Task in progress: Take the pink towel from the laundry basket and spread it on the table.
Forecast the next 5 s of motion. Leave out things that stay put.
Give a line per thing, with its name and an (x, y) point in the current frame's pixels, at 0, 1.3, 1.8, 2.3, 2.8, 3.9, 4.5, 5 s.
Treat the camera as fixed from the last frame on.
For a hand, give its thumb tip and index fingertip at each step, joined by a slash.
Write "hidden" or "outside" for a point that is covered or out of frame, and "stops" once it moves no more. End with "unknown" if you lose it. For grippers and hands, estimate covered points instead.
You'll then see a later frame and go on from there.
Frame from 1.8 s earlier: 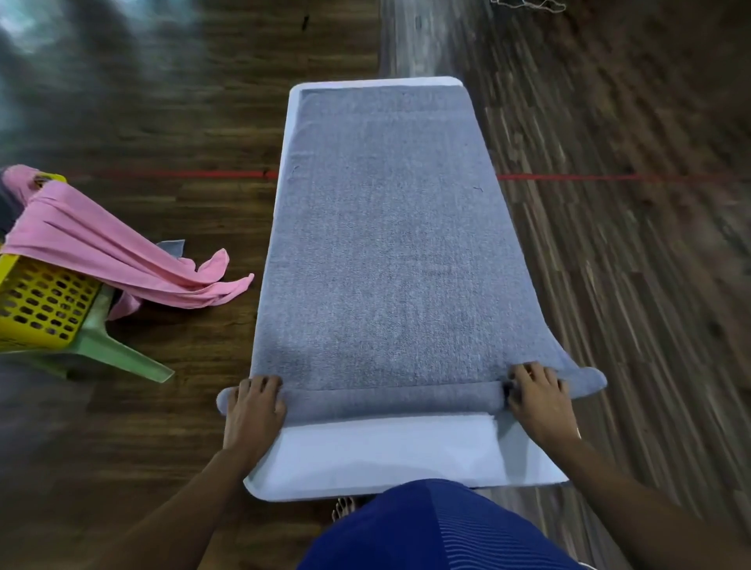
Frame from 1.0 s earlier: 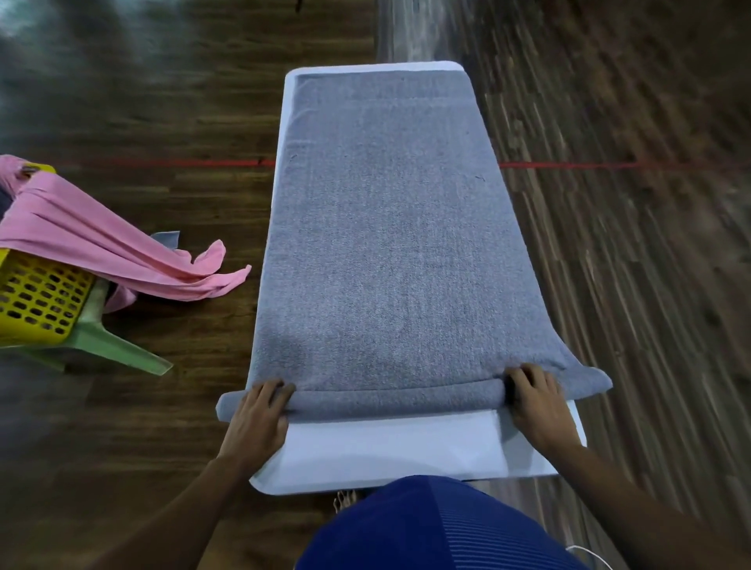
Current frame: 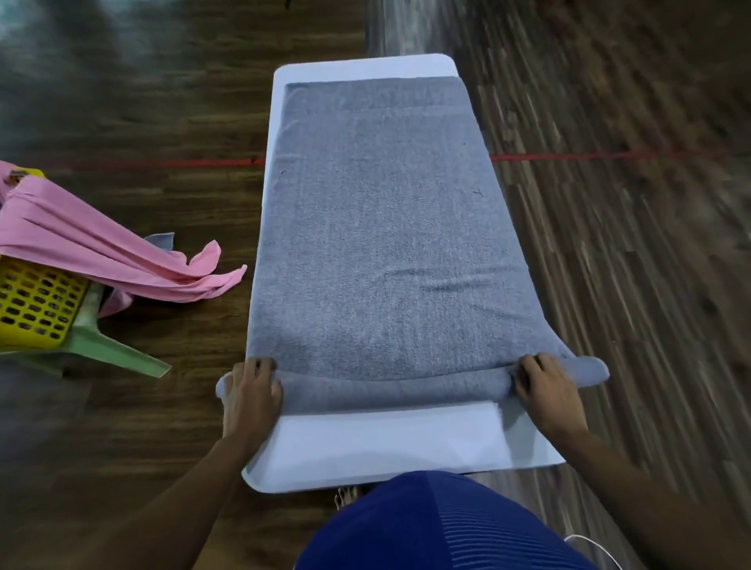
grey towel: (385, 249) (386, 262) (390, 266) (390, 276) (390, 270) (393, 306) (398, 316) (398, 301)
left hand: (273, 382)/(274, 373) (289, 401)/(289, 401) (293, 417)/(295, 387) (293, 387)/(285, 399) (296, 415)/(301, 371) (287, 457)/(282, 456) (295, 421)/(292, 411) (301, 421)/(301, 406)
right hand: (521, 378)/(526, 377) (508, 399)/(504, 385) (511, 411)/(506, 385) (505, 398)/(500, 384) (502, 409)/(493, 372) (488, 410)/(467, 376) (511, 405)/(513, 387) (505, 396)/(502, 381)

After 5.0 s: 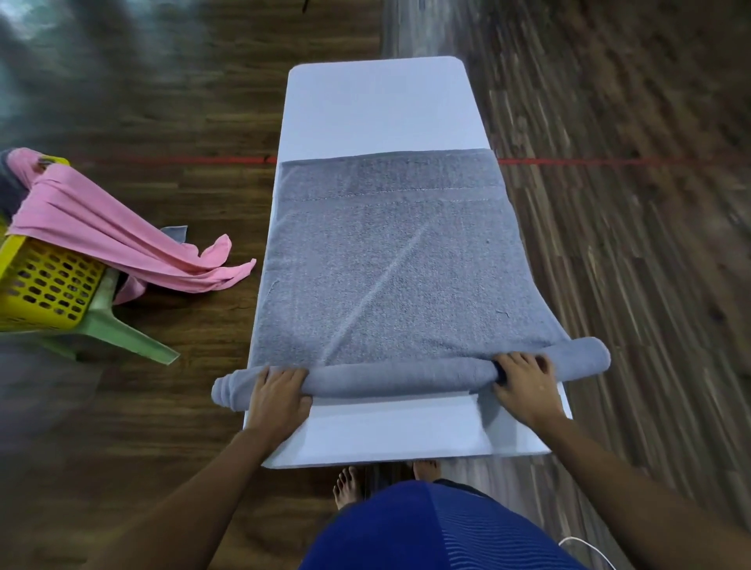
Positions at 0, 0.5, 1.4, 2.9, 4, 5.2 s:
grey towel: (399, 288) (398, 297) (397, 333) (402, 321) (394, 346) (396, 331)
left hand: (302, 398)/(302, 385) (319, 385)/(308, 359) (290, 437)/(287, 432) (302, 392)/(303, 352) (310, 370)/(310, 365) (297, 360)/(296, 315)
right hand: (500, 382)/(498, 369) (473, 366)/(483, 353) (470, 413)/(464, 388) (485, 381)/(484, 347) (480, 363)/(474, 353) (485, 354)/(482, 310)

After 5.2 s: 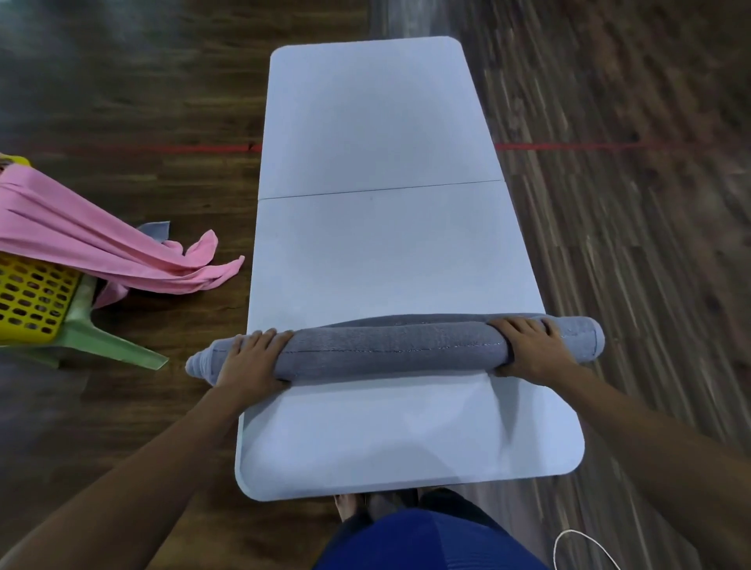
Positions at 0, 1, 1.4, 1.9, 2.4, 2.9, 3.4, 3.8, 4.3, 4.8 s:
grey towel: (397, 349) (402, 323) (403, 330) (396, 335) (395, 338) (268, 404) outside outside outside outside
left hand: (290, 383)/(288, 333) (392, 344)/(374, 343) (404, 339)/(377, 351) (336, 371)/(334, 367) (332, 395)/(310, 367) (193, 468)/(183, 447) outside outside outside outside
right hand: (492, 373)/(487, 324) (415, 335)/(436, 330) (413, 337)/(448, 333) (373, 367)/(437, 322) (395, 361)/(425, 313) (276, 419)/(284, 370) outside/(9, 438) outside outside outside

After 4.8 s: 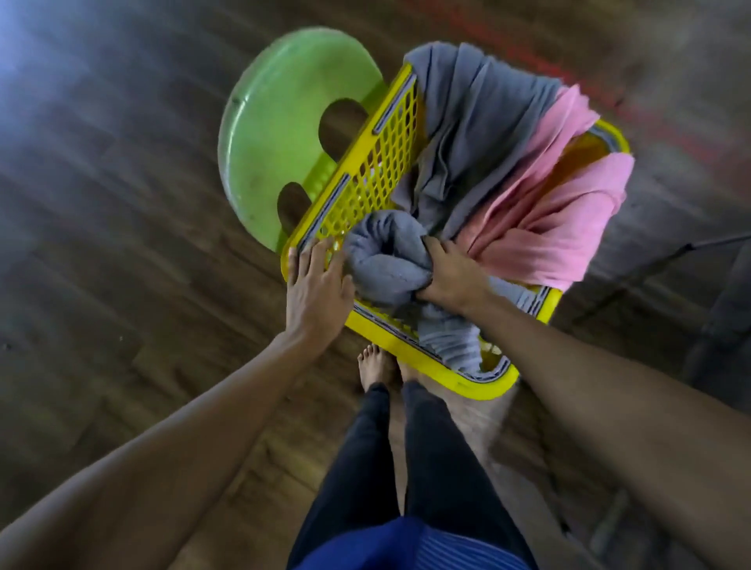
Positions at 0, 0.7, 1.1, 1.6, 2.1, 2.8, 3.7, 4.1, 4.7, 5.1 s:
grey towel: (405, 280) (400, 283) (431, 289) stops
pink towel: (563, 229) (563, 229) (563, 229) (563, 229) (539, 230) (551, 233) (618, 221) (629, 216) (639, 209) (628, 214)
left hand: (345, 279)/(343, 253) (351, 278)/(351, 270) (376, 286)/(380, 274) (536, 301)/(530, 295) (557, 295)/(562, 281) (595, 284)/(586, 284) outside outside outside outside
right hand: (412, 295)/(423, 237) (404, 312)/(422, 266) (452, 304)/(454, 291) (579, 338)/(572, 328) (561, 301)/(564, 294) (619, 291)/(614, 284) outside outside outside outside

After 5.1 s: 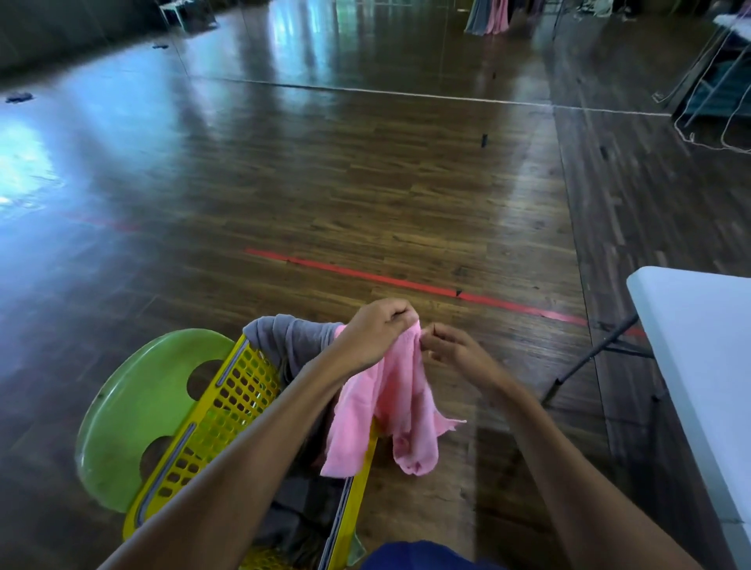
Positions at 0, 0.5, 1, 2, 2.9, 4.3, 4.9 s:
pink towel: (393, 400) (407, 383) (402, 385) (413, 377) (417, 369) (416, 377) (428, 370)
left hand: (412, 315)/(415, 330) (397, 319)/(388, 335) (400, 300)/(391, 321) (377, 298)/(347, 318) (404, 272)/(409, 274) (435, 268)/(438, 283) (410, 278)/(396, 297)
right hand: (418, 337)/(421, 347) (438, 302)/(444, 317) (434, 316)/(428, 319) (470, 306)/(471, 314) (445, 292)/(452, 300) (445, 273)/(440, 282) (476, 257)/(469, 260)

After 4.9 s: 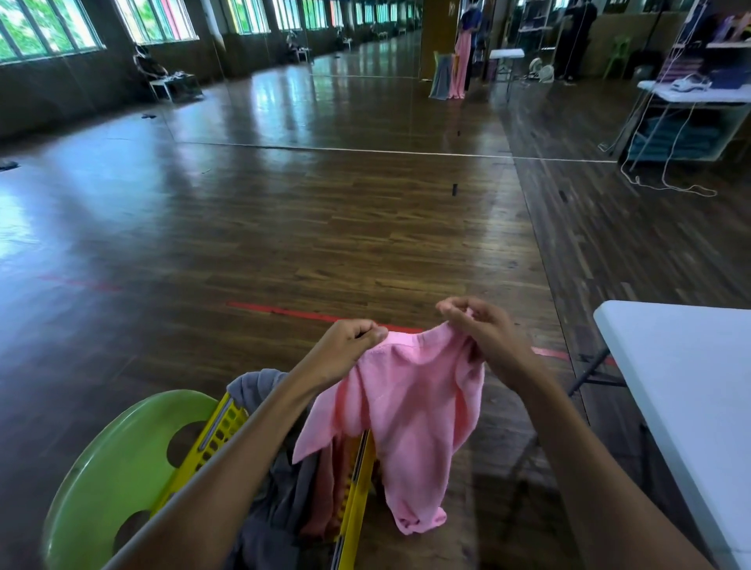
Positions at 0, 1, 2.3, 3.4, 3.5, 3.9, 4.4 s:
pink towel: (411, 417) (419, 415) (448, 400) (579, 235) (585, 223) (619, 186) (666, 243)
left hand: (387, 330)/(375, 350) (382, 341)/(369, 366) (391, 346)/(370, 365) (537, 115)/(540, 120) (529, 113)/(529, 116) (539, 91)/(535, 93) (577, 211)/(579, 210)
right hand: (445, 308)/(439, 311) (470, 308)/(467, 321) (511, 310)/(512, 317) (694, 152)/(688, 151) (709, 149)/(706, 153) outside outside

